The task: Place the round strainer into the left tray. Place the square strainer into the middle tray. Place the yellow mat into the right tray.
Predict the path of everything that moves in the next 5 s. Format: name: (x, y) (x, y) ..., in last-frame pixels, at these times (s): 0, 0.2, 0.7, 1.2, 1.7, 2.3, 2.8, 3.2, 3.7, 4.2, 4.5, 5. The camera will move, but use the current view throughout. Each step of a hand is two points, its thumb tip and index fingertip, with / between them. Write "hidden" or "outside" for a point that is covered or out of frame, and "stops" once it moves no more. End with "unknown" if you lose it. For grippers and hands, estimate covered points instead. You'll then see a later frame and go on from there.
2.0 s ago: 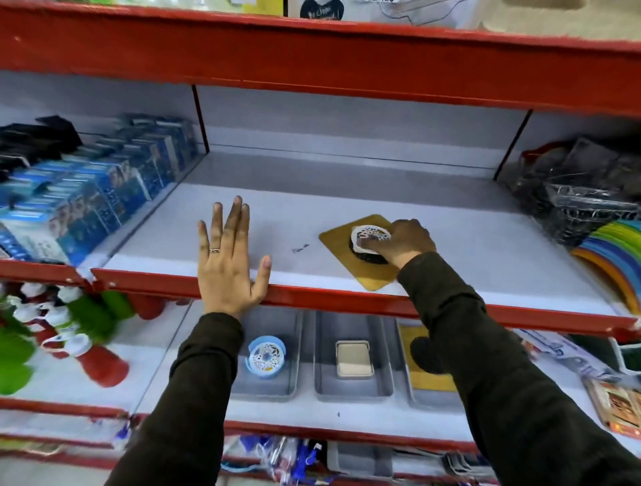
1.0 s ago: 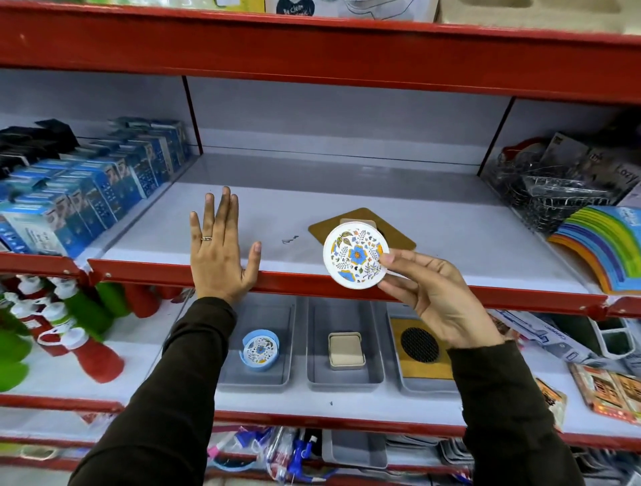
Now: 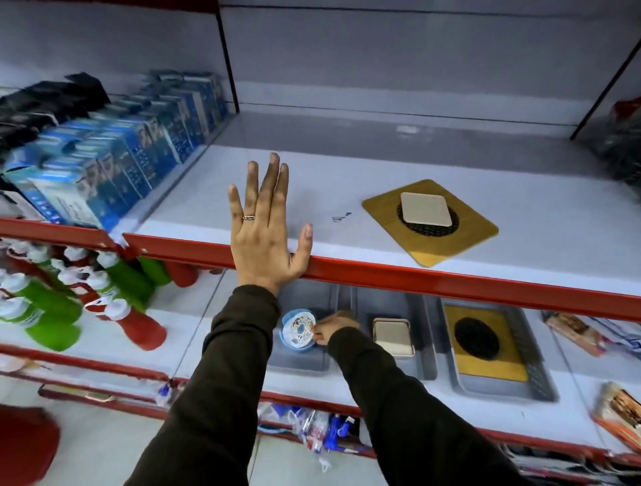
square beige strainer: (426, 209) (426, 209) (426, 209) (421, 209) (426, 208) (427, 205) (442, 246) (433, 265) (407, 334) (389, 335) stops
left hand: (305, 218)/(276, 163) (306, 218)/(275, 164) (306, 218)/(276, 165) (304, 218)/(276, 165) (304, 219)/(274, 164) (301, 221)/(274, 163) (299, 222)/(274, 163) (299, 222)/(274, 163) (299, 222)/(274, 163) (298, 222)/(275, 163) (298, 222)/(276, 163) (356, 201)/(351, 212)
right hand: (315, 329)/(317, 327) (313, 328)/(318, 326) (401, 247)/(403, 249) (421, 214)/(449, 205) (415, 211)/(448, 201) (438, 199)/(452, 195) (483, 267)/(467, 252) (489, 292)/(460, 271) (425, 344)/(426, 340) (414, 332)/(413, 333) (400, 333)/(404, 334) (496, 230)/(496, 231)

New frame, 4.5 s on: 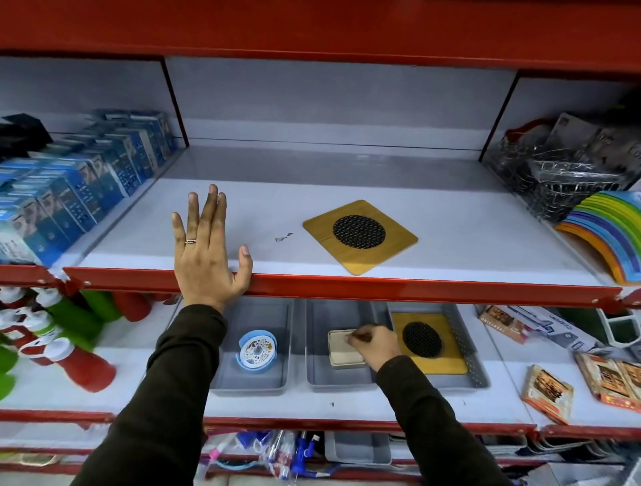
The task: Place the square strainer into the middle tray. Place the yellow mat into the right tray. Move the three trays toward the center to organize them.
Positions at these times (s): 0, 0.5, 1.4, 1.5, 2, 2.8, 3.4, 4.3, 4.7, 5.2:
yellow mat with black mesh circle: (360, 234) (360, 234) (371, 229) (380, 222) (460, 363) (447, 351) (430, 333) (425, 336) stops
left hand: (239, 244)/(214, 193) (286, 221)/(286, 231) (336, 236)/(325, 227) (341, 235)/(328, 219) (401, 404)/(390, 351) (425, 348)/(413, 352) (416, 333)/(407, 327) (380, 341)/(378, 338) (264, 347)/(267, 339) (245, 366)/(253, 348)
right hand: (347, 340)/(352, 340) (401, 238)/(404, 239) (415, 240)/(424, 239) (428, 241)/(433, 241) (556, 414)/(548, 400) (497, 370)/(498, 369) (470, 349)/(470, 341) (418, 344)/(422, 339) (301, 347)/(304, 335) (263, 361)/(266, 354)

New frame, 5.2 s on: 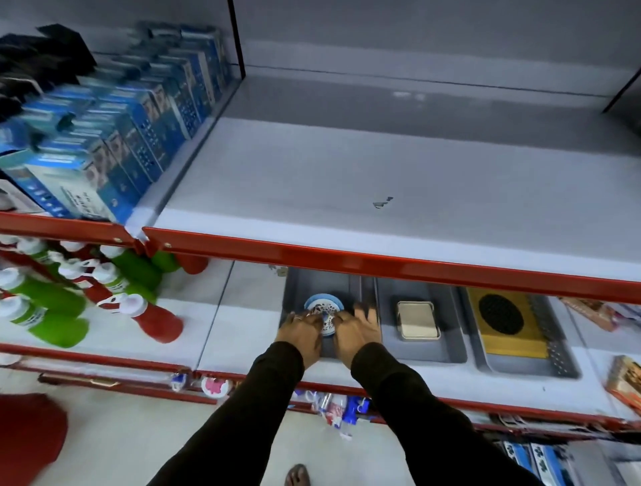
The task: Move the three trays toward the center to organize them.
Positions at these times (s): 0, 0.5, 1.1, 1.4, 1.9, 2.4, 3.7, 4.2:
square beige strainer: (418, 320) (418, 320) (418, 320) (412, 318) (414, 319) (412, 312) (437, 329) (437, 329)
left hand: (317, 335)/(322, 315) (305, 326)/(310, 321) (325, 305)/(322, 296) (398, 325)/(399, 311) (414, 341)/(403, 330) (402, 324)/(401, 329) (506, 341)/(505, 340) (489, 341)/(471, 329)
right hand: (335, 331)/(335, 322) (329, 326)/(333, 321) (360, 308)/(364, 304) (427, 325)/(427, 322) (433, 339)/(429, 329) (428, 333)/(424, 333) (547, 337)/(523, 348) (533, 359)/(521, 364)

